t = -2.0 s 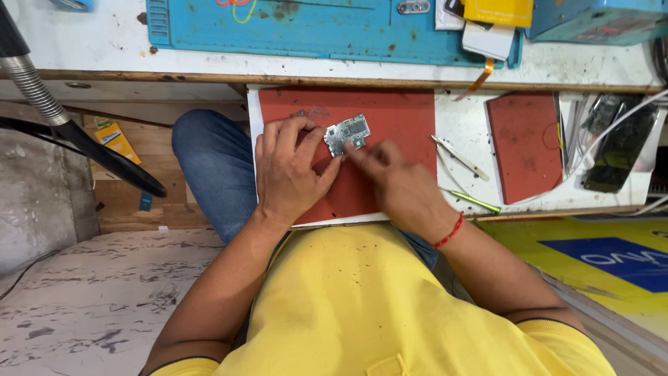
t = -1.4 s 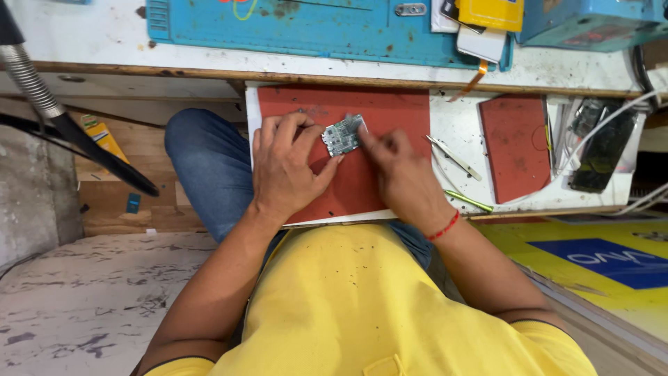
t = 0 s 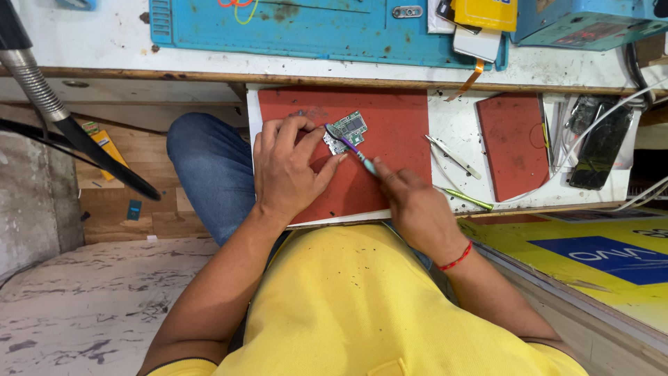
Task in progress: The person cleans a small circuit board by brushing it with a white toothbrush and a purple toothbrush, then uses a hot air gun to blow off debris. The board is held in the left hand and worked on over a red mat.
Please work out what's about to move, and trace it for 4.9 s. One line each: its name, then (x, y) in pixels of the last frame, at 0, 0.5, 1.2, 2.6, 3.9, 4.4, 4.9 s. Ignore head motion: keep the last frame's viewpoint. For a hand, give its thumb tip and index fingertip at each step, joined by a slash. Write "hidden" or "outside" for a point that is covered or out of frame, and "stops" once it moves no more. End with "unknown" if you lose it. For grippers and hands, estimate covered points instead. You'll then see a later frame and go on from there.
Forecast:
small green circuit board: (347, 133) (346, 129) (346, 129) (347, 126) (333, 137) stops
purple and teal toothbrush: (364, 160) (373, 157) (375, 159) (366, 150) (442, 149) stops
black hot air gun: (8, 26) (8, 26) (8, 26) (8, 26) (189, 102) (279, 166) (239, 163)
left hand: (340, 158)/(323, 131) (341, 156)/(323, 131) (342, 158)/(325, 131) (341, 157)/(324, 131) (205, 107)/(171, 65) (306, 218)/(277, 161) (271, 140)/(273, 126)
right hand: (392, 188)/(376, 157) (391, 179)/(383, 155) (404, 185)/(389, 156) (394, 187)/(374, 149) (384, 179)/(411, 147) (312, 172)/(325, 134) (382, 138)/(370, 105)

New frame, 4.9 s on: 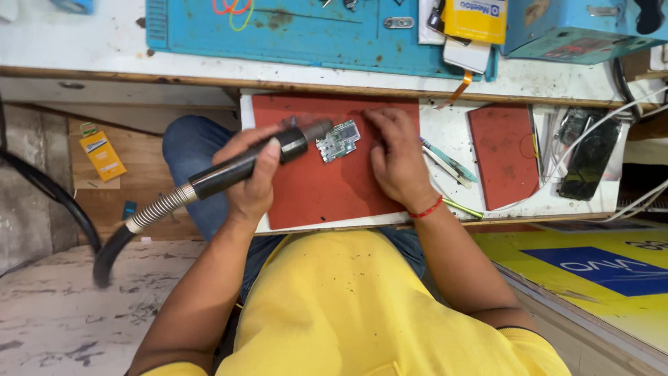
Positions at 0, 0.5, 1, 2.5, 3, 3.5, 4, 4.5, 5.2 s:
small green circuit board: (338, 140) (340, 132) (342, 129) (361, 130) stops
black hot air gun: (242, 166) (259, 173) (254, 173) (266, 172) (274, 176) (266, 168) (266, 171) (267, 168) (261, 168)
left hand: (274, 144)/(277, 131) (295, 160)/(295, 145) (289, 158)/(290, 144) (300, 160)/(301, 144) (307, 165)/(305, 148) (296, 154)/(293, 140) (300, 155)/(300, 140) (302, 157)/(300, 144) (294, 152)/(293, 138)
right hand: (383, 145)/(371, 112) (365, 145)/(356, 117) (362, 143)/(361, 116) (373, 142)/(371, 116) stops

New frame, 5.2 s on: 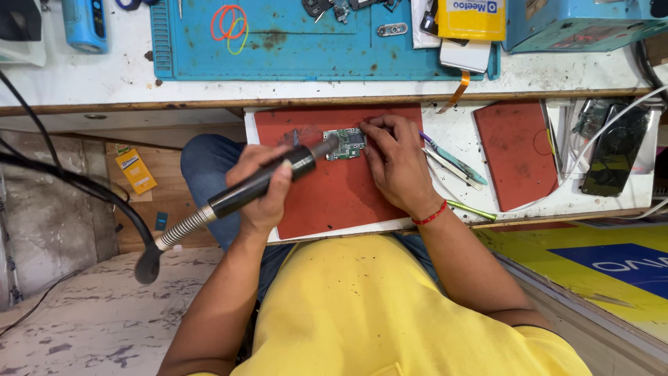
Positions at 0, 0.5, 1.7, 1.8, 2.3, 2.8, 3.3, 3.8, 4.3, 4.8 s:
left hand: (289, 166)/(288, 152) (303, 181)/(302, 167) (294, 178)/(292, 162) (280, 164)/(278, 149) (293, 173)/(291, 161) (302, 184)/(297, 166) (285, 169)/(282, 157) (284, 172)/(284, 160) (294, 182)/(292, 167) (281, 173)/(278, 160)
right hand: (367, 148)/(363, 125) (370, 148)/(365, 125) (366, 147)/(361, 124) (367, 147)/(362, 123) (367, 148)/(365, 120) (364, 149)/(358, 125) (365, 149)/(358, 125) (367, 152)/(353, 130) (352, 169)/(350, 127) (357, 164)/(354, 130)

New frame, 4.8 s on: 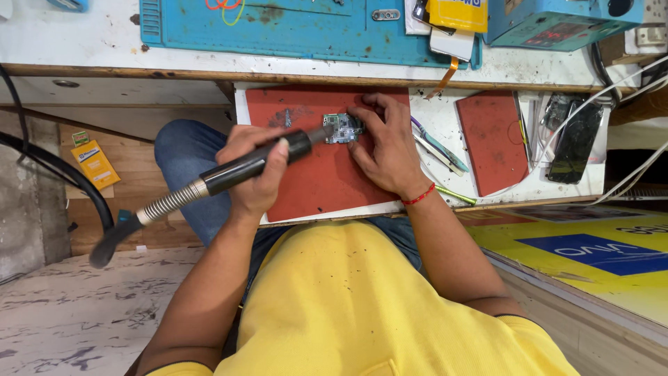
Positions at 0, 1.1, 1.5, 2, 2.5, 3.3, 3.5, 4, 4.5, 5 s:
black hot air gun: (252, 165) (257, 176) (258, 170) (261, 174) (259, 166) (253, 175) (251, 173) (253, 175) (249, 169) (241, 186)
left hand: (284, 147)/(280, 134) (294, 163)/(290, 147) (297, 159)/(287, 139) (299, 163)/(295, 145) (293, 152)/(286, 137) (295, 166)/(292, 150) (289, 160)/(283, 144) (291, 164)/(286, 146) (282, 155)/(277, 139) (270, 167)/(260, 154)
right hand: (355, 146)/(354, 112) (362, 137)/(357, 109) (359, 136)/(356, 110) (360, 135)/(356, 109) (359, 136)/(355, 110) (352, 148)/(350, 109) (349, 143)/(359, 109) (357, 143)/(357, 108) (363, 143)/(354, 110) (354, 153)/(339, 118)

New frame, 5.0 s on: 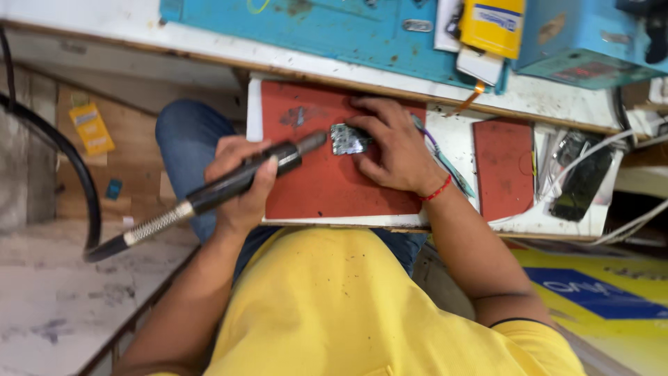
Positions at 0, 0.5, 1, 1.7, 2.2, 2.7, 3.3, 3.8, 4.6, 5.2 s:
small green circuit board: (351, 138) (345, 134) (342, 131) (340, 133) (335, 130) (335, 132) (334, 129) (333, 132) (333, 129) (338, 136)
black hot air gun: (241, 180) (243, 174) (245, 180) (246, 186) (250, 183) (236, 163) (253, 178) (249, 166) (241, 171) (233, 173)
left hand: (274, 163)/(265, 148) (281, 161)/(272, 141) (284, 169)/(279, 152) (286, 177)/(280, 157) (290, 173)/(284, 151) (272, 142)/(264, 128) (295, 170)/(287, 149) (289, 154)/(279, 137) (282, 157)/(276, 142) (271, 155)/(267, 144)
right hand: (360, 157)/(350, 120) (361, 149)/(348, 114) (358, 150)/(346, 114) (359, 150)/(346, 114) (357, 143)/(352, 106) (358, 139)/(352, 111) (357, 136)/(353, 108) (357, 140)/(351, 111) (351, 149)/(344, 114) (357, 154)/(348, 121)

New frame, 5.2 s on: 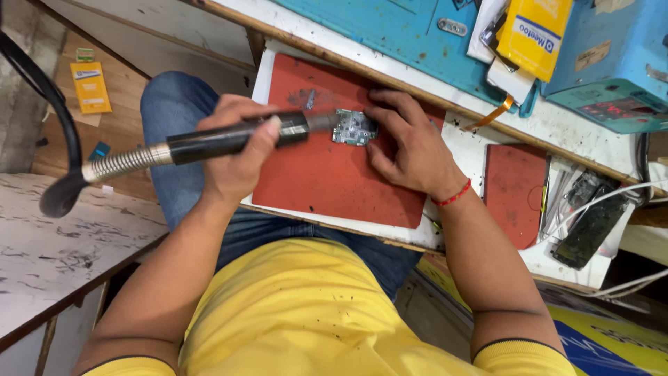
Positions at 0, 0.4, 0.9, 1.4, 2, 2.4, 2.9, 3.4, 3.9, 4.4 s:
black hot air gun: (232, 140) (236, 142) (242, 152) (247, 158) (245, 147) (236, 145) (244, 156) (247, 159) (239, 150) (248, 151)
left hand: (278, 128)/(276, 116) (283, 125)/(275, 110) (290, 145)/(286, 131) (296, 153)/(291, 130) (291, 143)/(285, 127) (282, 131)/(276, 118) (293, 152)/(291, 134) (293, 154)/(290, 137) (285, 132)/(277, 119) (296, 138)/(287, 116)
right hand: (371, 151)/(368, 112) (368, 151)/(367, 109) (371, 152)/(369, 112) (371, 150)/(370, 107) (373, 147)/(367, 102) (372, 151)/(366, 111) (375, 153)/(369, 116) (368, 153)/(368, 114) (368, 152)/(365, 109) (368, 136)/(366, 104)

